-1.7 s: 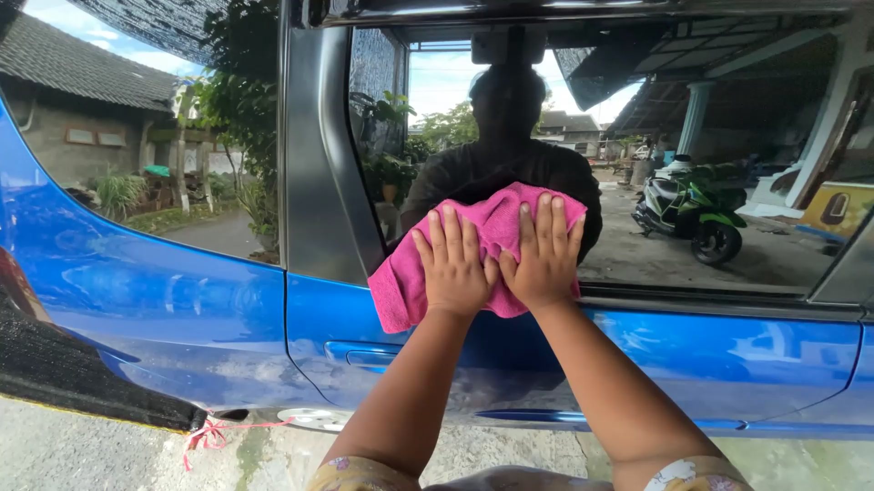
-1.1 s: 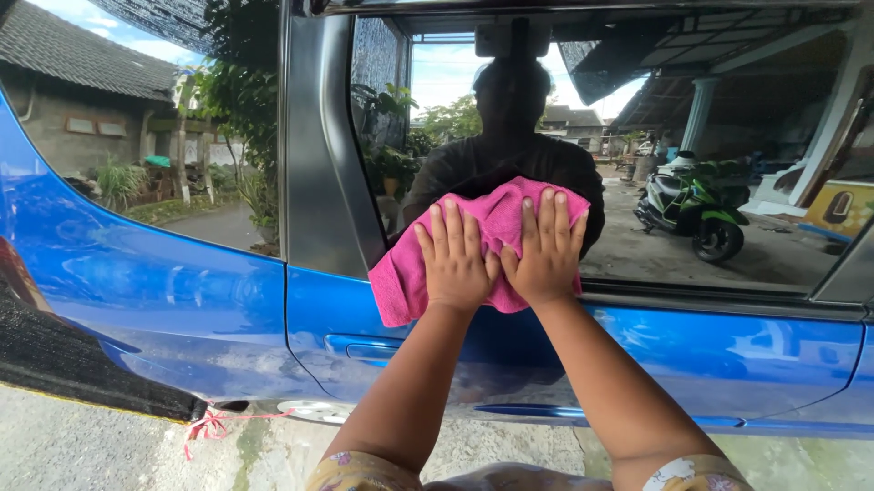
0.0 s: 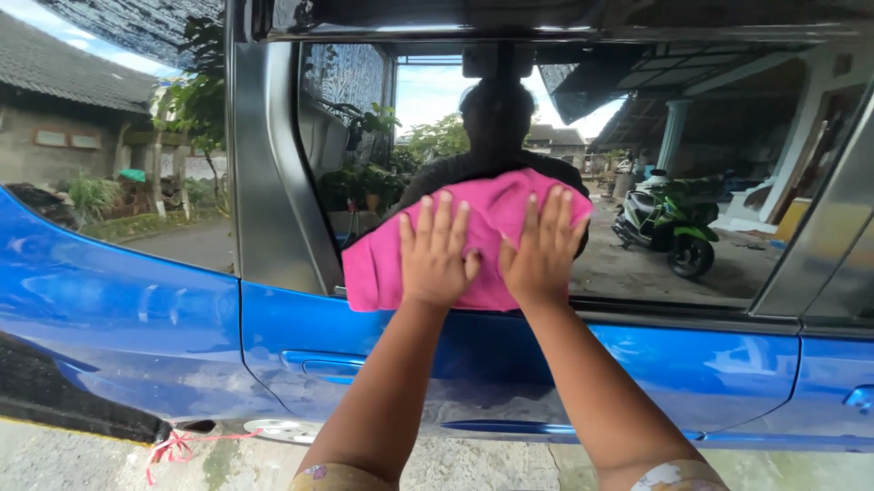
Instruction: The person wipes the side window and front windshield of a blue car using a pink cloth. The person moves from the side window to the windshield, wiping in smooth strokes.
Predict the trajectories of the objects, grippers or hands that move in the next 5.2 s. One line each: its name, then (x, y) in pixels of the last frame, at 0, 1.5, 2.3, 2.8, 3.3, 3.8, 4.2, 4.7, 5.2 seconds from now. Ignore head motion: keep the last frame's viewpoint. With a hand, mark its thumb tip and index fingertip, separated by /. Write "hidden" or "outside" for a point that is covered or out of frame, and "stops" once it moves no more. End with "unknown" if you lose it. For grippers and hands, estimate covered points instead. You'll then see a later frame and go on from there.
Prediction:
pink cloth: (475, 239) (488, 274) (514, 231) (532, 268) (593, 272) (595, 233) (566, 246) (554, 263) (555, 271)
left hand: (476, 248)/(466, 202) (496, 280)/(472, 242) (525, 238)/(495, 194) (532, 268)/(507, 231) (594, 278)/(579, 239) (598, 238)/(587, 189) (576, 250)/(550, 209) (567, 267)/(541, 225) (563, 274)/(543, 235)
right hand: (506, 231)/(530, 192) (517, 269)/(530, 231) (539, 221)/(551, 179) (555, 269)/(558, 230) (616, 271)/(643, 231) (617, 227)/(647, 183) (589, 245)/(600, 201) (579, 263)/(587, 221) (582, 272)/(591, 232)

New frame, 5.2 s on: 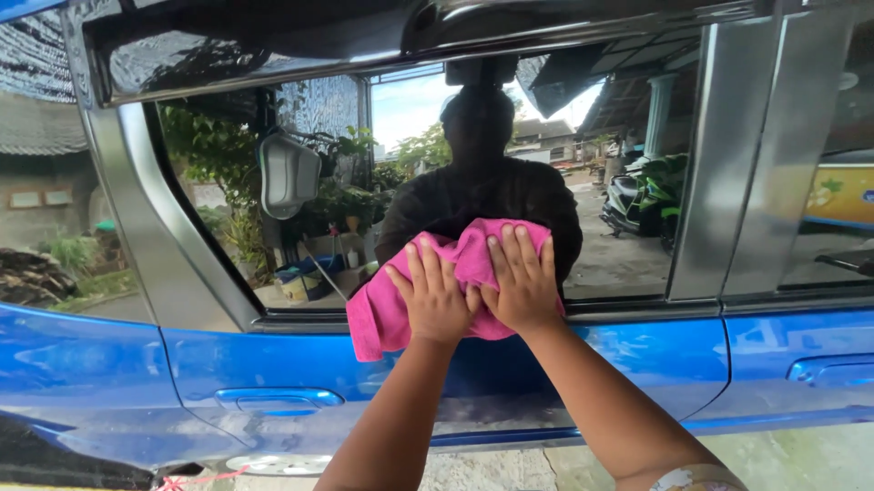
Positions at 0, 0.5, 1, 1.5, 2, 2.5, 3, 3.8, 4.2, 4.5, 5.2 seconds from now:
pink cloth: (459, 280) (509, 281) (543, 232) (503, 239) (523, 277) (566, 264) (553, 230) (565, 269) (558, 220) (558, 242) (561, 248)
left hand: (470, 281)/(445, 244) (518, 283)/(495, 248) (546, 238)/(526, 193) (508, 244)/(473, 204) (532, 279)/(500, 247) (569, 272)/(548, 232) (565, 231)/(544, 188) (574, 273)/(554, 236) (565, 220)/(552, 175) (567, 243)/(547, 201) (568, 246)/(549, 208)
right hand: (484, 277)/(486, 236) (539, 275)/(546, 235) (568, 222)/(595, 177) (527, 237)/(534, 188) (554, 273)/(556, 233) (601, 254)/(617, 213) (581, 220)/(591, 176) (595, 259)/(605, 218) (588, 205)/(599, 159) (586, 229)/(602, 188) (579, 234)/(596, 191)

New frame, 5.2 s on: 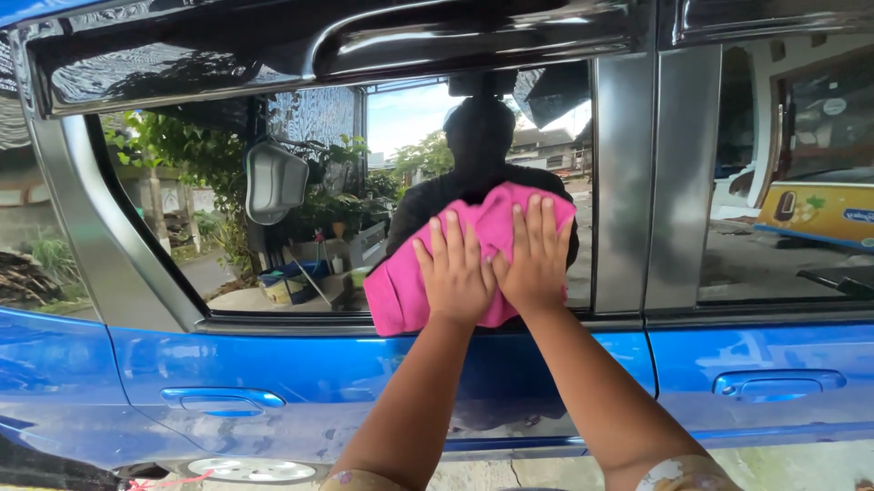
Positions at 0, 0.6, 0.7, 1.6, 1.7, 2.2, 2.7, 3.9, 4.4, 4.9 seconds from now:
pink cloth: (481, 258) (477, 256) (479, 267) (466, 235) (465, 239) (453, 278) (452, 240) (502, 251) (502, 281) (504, 280)
left hand: (487, 255)/(470, 219) (486, 257)/(466, 219) (488, 269)/(470, 233) (478, 235)/(456, 193) (477, 239)/(454, 197) (466, 278)/(449, 241) (465, 236)/(439, 195) (514, 245)/(490, 208) (521, 281)/(502, 245) (520, 282)/(504, 247)
right hand: (498, 244)/(513, 204) (500, 246)/(517, 206) (502, 258)/(516, 218) (492, 223)/(508, 180) (493, 228)/(508, 185) (477, 270)/(492, 233) (476, 224)/(488, 180) (525, 233)/(533, 192) (531, 273)/(540, 237) (533, 272)/(541, 236)

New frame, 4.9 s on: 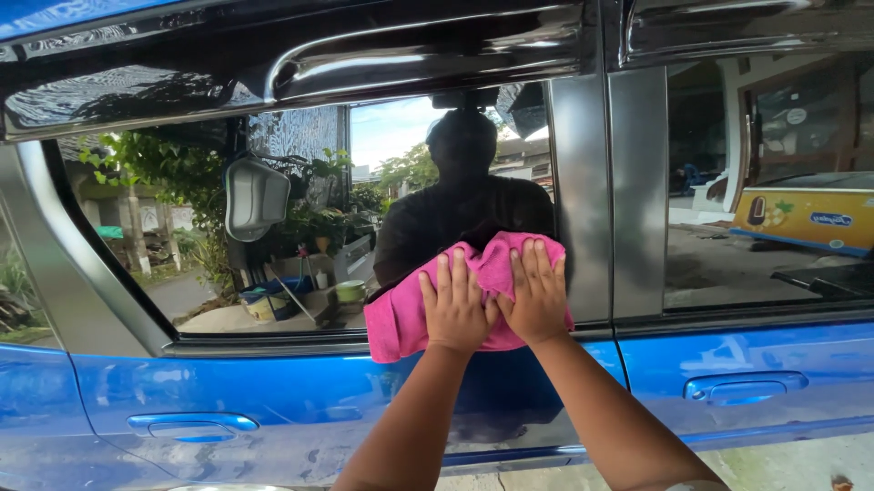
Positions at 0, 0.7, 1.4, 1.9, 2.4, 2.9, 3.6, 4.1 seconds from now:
pink cloth: (475, 293) (427, 260) (384, 292) (403, 291) (354, 263) (350, 302) (257, 259) (231, 306)
left hand: (491, 294)/(474, 259) (443, 258)/(431, 219) (398, 297)/(381, 258) (418, 295)/(405, 255) (369, 264)/(345, 223) (369, 305)/(354, 268) (269, 264)/(239, 216) (249, 310)/(223, 270)
right hand: (504, 284)/(510, 248) (458, 247)/(473, 206) (417, 282)/(425, 247) (440, 278)/(455, 242) (383, 246)/(393, 206) (386, 291)/(394, 256) (288, 244)/(309, 203) (256, 296)/(264, 258)

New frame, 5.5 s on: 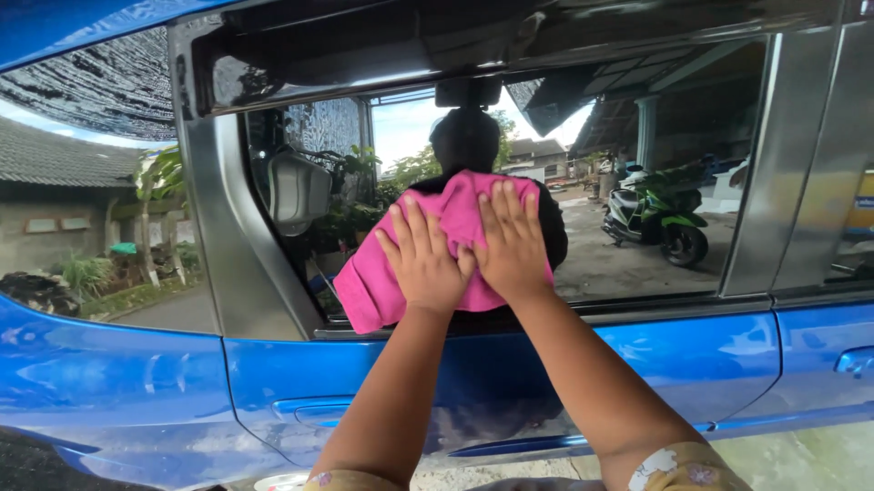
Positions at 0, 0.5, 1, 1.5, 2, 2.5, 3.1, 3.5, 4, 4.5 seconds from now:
pink cloth: (451, 247) (520, 240) (528, 274) (542, 262) (574, 231) (581, 273) (598, 254) (639, 218) (637, 248) (630, 269)
left hand: (461, 244)/(430, 205) (532, 240)/(510, 198) (549, 276)/(526, 240) (551, 258)/(532, 223) (585, 228)/(569, 188) (597, 279)/(591, 242) (619, 258)/(591, 223) (648, 214)/(619, 180) (655, 245)/(631, 217) (643, 267)/(618, 238)
right hand: (473, 232)/(481, 192) (555, 224)/(572, 188) (553, 270)/(567, 233) (554, 251)/(559, 214) (607, 214)/(623, 177) (614, 266)/(634, 228) (623, 240)/(633, 198) (665, 196)/(676, 154) (666, 237)/(676, 201) (658, 260)/(660, 226)

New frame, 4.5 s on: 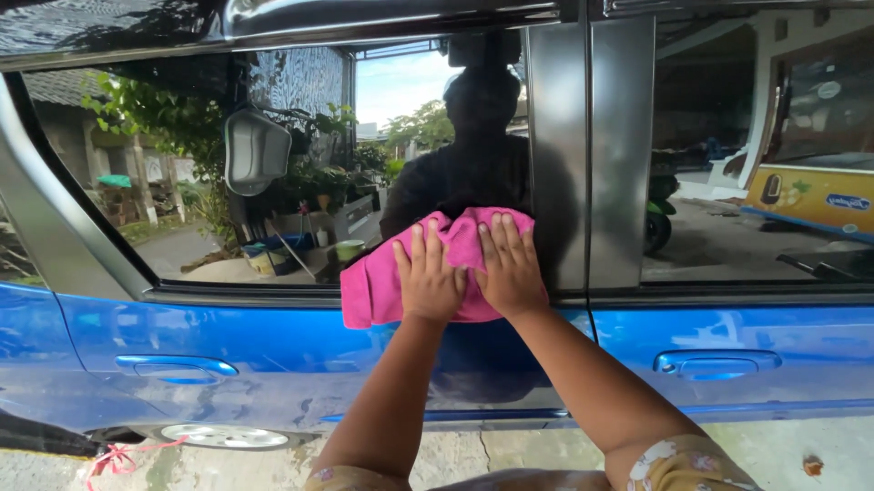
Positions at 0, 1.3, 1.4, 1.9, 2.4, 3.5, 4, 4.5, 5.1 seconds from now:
pink cloth: (448, 266) (476, 215) (478, 221) (489, 273) (495, 248) (533, 270) (543, 267) (568, 212) (578, 252)
left hand: (464, 264)/(446, 231) (498, 207)/(476, 169) (498, 215)/(480, 175) (514, 275)/(505, 240) (524, 251)/(496, 231) (554, 265)/(529, 238) (564, 264)/(540, 234) (591, 205)/(565, 168) (605, 255)/(596, 219)
right hand: (474, 258)/(478, 223) (511, 199)/(529, 158) (514, 208)/(535, 166) (518, 266)/(544, 229) (527, 239)/(529, 197) (565, 264)/(569, 228) (577, 259)/(580, 223) (607, 199)/(625, 153) (621, 242)/(643, 200)

